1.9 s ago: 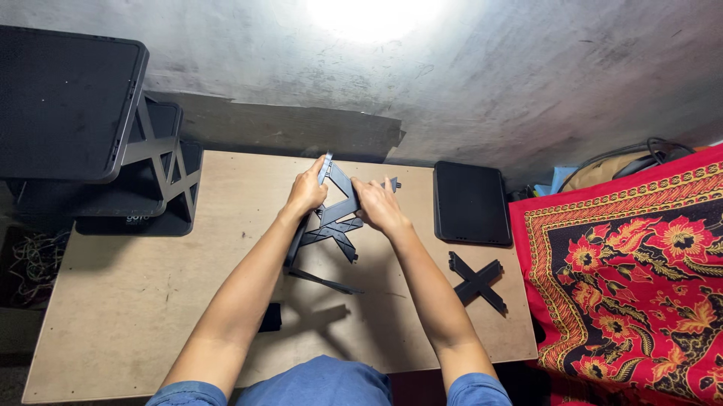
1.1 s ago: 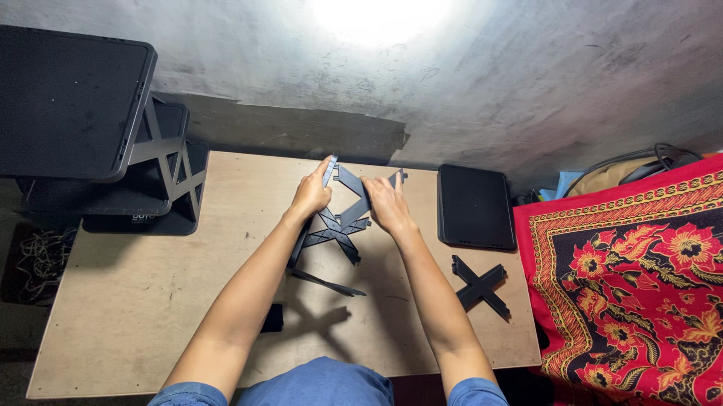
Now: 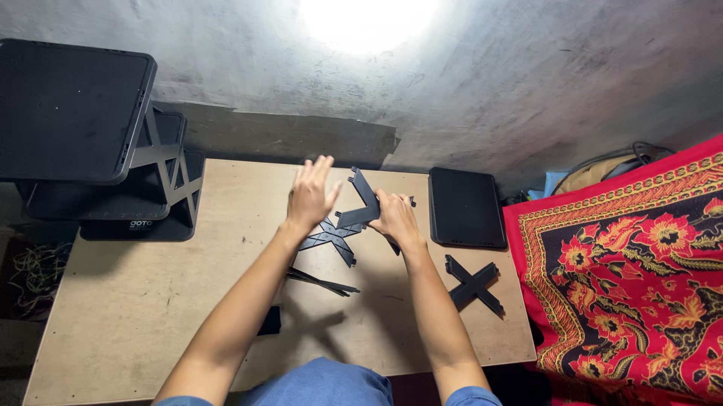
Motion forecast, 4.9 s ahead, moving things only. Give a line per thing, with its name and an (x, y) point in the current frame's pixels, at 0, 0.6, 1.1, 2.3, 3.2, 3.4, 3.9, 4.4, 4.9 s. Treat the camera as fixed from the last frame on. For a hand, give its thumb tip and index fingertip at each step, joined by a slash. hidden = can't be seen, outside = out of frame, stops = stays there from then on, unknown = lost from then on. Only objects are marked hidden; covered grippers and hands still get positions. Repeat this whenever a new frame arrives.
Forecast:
black square plastic tray: (297, 239) (297, 239) (297, 239) (297, 239) (325, 182) (329, 192) (330, 198) (336, 194) (337, 194)
black X-shaped brace: (378, 211) (444, 238) (476, 272) (477, 282) stops
black X-shaped brace: (322, 282) (322, 282) (322, 282) (322, 282) (339, 235) (359, 232) (367, 223) (372, 219) (373, 218)
black X-shaped brace: (333, 235) (333, 235) (333, 235) (333, 235) (337, 247) (338, 250) (336, 275) stops
left hand: (340, 185)/(329, 159) (417, 248)/(423, 233) (459, 291)/(458, 273) (349, 234)/(332, 205) (313, 231)/(313, 194) (325, 220)/(327, 183) (336, 206)/(334, 184) (338, 204)/(333, 175) (335, 205)/(337, 179)
right hand: (362, 219)/(374, 194) (433, 256)/(462, 225) (484, 290)/(489, 274) (354, 267)/(363, 231) (340, 231)/(336, 217) (357, 221)/(349, 204) (359, 226)/(355, 194) (360, 232)/(364, 190) (365, 229)/(364, 196)

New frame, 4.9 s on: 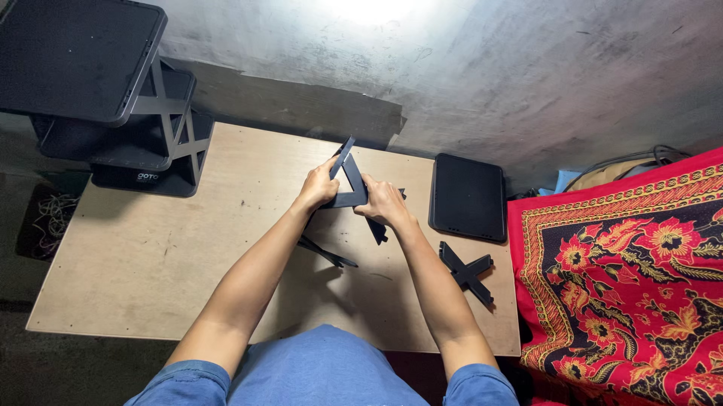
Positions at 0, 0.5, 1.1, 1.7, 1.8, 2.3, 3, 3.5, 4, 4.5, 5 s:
black square plastic tray: (334, 171) (339, 175) (321, 188) (324, 193) (324, 193) (324, 193) (324, 193) (324, 193) (317, 180) (323, 158) (320, 175)
black X-shaped brace: (367, 198) (372, 204) (384, 207) (419, 210) (431, 215) (473, 246) (474, 270) (465, 273) stops
black X-shaped brace: (328, 254) (330, 259) (328, 253) (354, 260) (354, 260) (354, 260) (354, 260) (354, 260) (327, 251) (338, 214) (348, 213)
left hand: (331, 182)/(336, 156) (333, 184)/(348, 149) (328, 180)/(325, 137) (395, 219)/(401, 195) (404, 221)/(411, 204) (451, 258)/(455, 241) (462, 274)/(462, 246) (392, 211)/(387, 181) (325, 194)/(309, 168) (308, 198)/(313, 162) (313, 194)/(318, 166)
right hand: (359, 209)/(362, 176) (362, 215)/(366, 188) (380, 216)/(378, 180) (412, 218)/(425, 178) (421, 223)/(438, 182) (478, 270)/(496, 251) (481, 279)/(497, 262) (378, 251)/(381, 228) (320, 244)/(314, 239) (335, 207)/(328, 187) (330, 235)/(335, 179)

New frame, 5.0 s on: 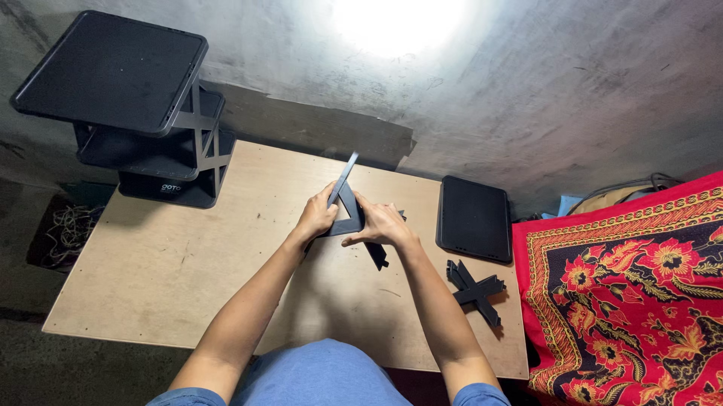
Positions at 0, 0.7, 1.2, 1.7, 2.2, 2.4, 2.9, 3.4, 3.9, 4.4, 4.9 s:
black square plastic tray: (337, 189) (330, 200) (331, 202) (334, 197) (336, 197) (333, 200) (330, 205) (347, 200) (424, 219) (430, 215) (404, 218)
black X-shaped brace: (365, 223) (357, 226) (364, 227) (361, 228) (363, 228) (370, 225) (376, 226) (404, 245) (479, 292) (488, 292) (488, 292)
left hand: (331, 206)/(336, 180) (329, 205)/(336, 186) (328, 206)/(338, 182) (329, 206)/(336, 180) (330, 206)/(337, 180) (331, 207)/(337, 182) (329, 207)/(339, 183) (344, 209)/(351, 177) (418, 222)/(425, 193) (410, 219)/(412, 192) (380, 210)/(373, 193)
right hand: (346, 244)/(353, 192) (344, 241)/(351, 203) (356, 236)/(356, 200) (352, 236)/(358, 205) (351, 237)/(359, 204) (362, 234)/(360, 197) (367, 232)/(368, 196) (389, 256)/(413, 215) (471, 296)/(478, 271) (446, 263)/(456, 248) (446, 247)/(447, 234)

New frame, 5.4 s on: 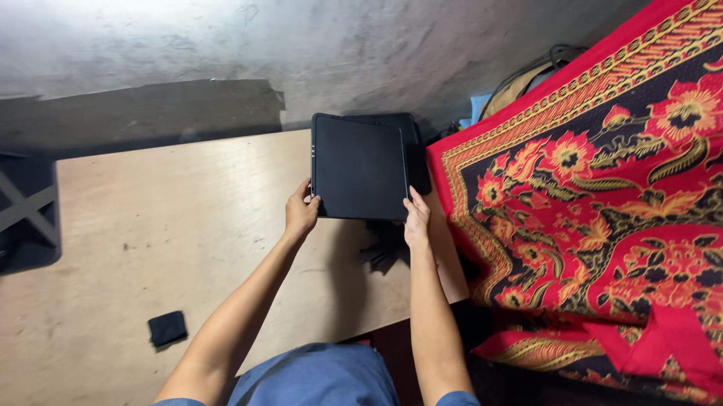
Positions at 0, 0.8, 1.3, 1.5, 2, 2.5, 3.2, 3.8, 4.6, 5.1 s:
black square plastic tray: (360, 168) (367, 159) (370, 154) stops
black three-tier rack: (25, 212) (25, 212) (25, 212) (25, 212) (25, 212) (25, 212) (7, 168) (105, 180) (153, 192) (164, 186)
left hand: (316, 196)/(307, 177) (336, 191)/(323, 174) (318, 204)/(302, 184) (273, 211)/(249, 189) (76, 258)/(21, 242) outside outside outside (194, 236)/(166, 211) (224, 240)/(199, 220)
right hand: (405, 199)/(408, 185) (403, 182)/(406, 170) (365, 198)/(367, 179) (325, 208)/(325, 187) (125, 220)/(122, 198) outside (27, 199)/(30, 182) (215, 210)/(203, 201) (213, 175)/(218, 160) (219, 192)/(223, 161)

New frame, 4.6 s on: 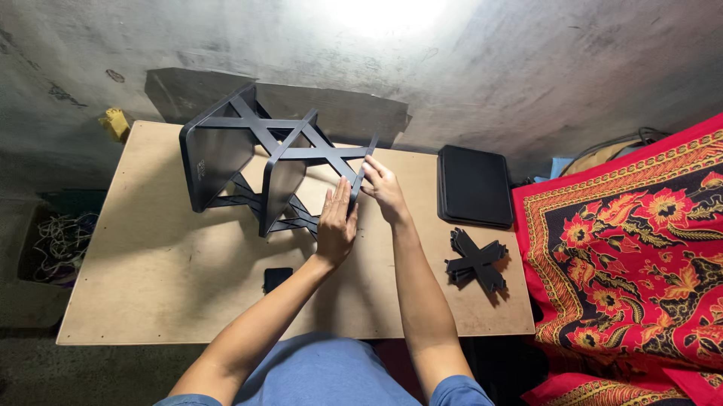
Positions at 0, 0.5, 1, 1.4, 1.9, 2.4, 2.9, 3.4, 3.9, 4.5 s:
black three-tier rack: (280, 171) (285, 169) (278, 167) (278, 174) (280, 184) (278, 185) (281, 190) stops
left hand: (356, 208)/(346, 182) (358, 222)/(350, 199) (334, 210)/(334, 171) (327, 178)/(341, 150) (326, 185)/(339, 156) (323, 196)/(332, 153) (324, 181)/(331, 165) (321, 187)/(331, 167) (318, 199)/(328, 165) (316, 200)/(294, 156)
right hand: (366, 167)/(365, 158) (356, 183)/(364, 160) (354, 200)/(364, 170) (345, 208)/(361, 181) (362, 214)/(363, 197) (351, 203)/(364, 172) (358, 178)/(359, 162) (357, 183)/(356, 168) (365, 186)/(365, 169) (360, 191)/(375, 174)

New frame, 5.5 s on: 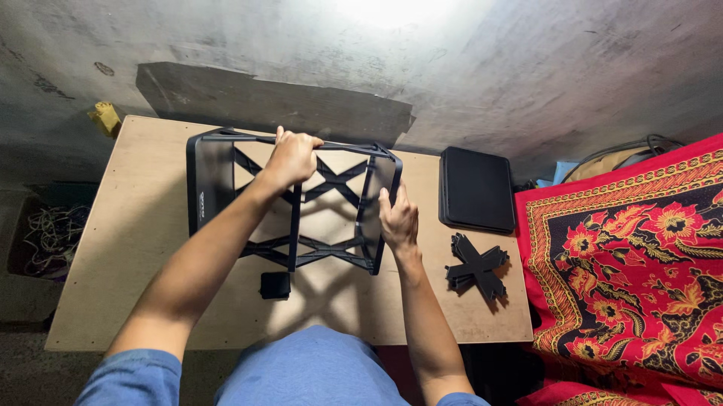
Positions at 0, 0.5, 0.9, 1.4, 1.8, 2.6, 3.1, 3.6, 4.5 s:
black three-tier rack: (295, 201) (300, 188) (301, 186) (301, 183) (304, 189) (301, 188) (297, 190) stops
left hand: (309, 155)/(320, 144) (322, 141)/(325, 128) (327, 165)/(305, 131) (311, 218)/(294, 193) (319, 165)/(311, 167) (326, 135)/(309, 143) (346, 185)/(353, 141) (343, 170)/(352, 156) (342, 172)/(352, 156)
right hand: (385, 192)/(394, 179) (380, 173)/(388, 177) (379, 187)/(385, 175) (357, 236)/(367, 228) (380, 197)/(390, 184) (379, 166)/(380, 163) (367, 209)/(385, 171) (380, 211)/(384, 195) (375, 177)/(372, 157)

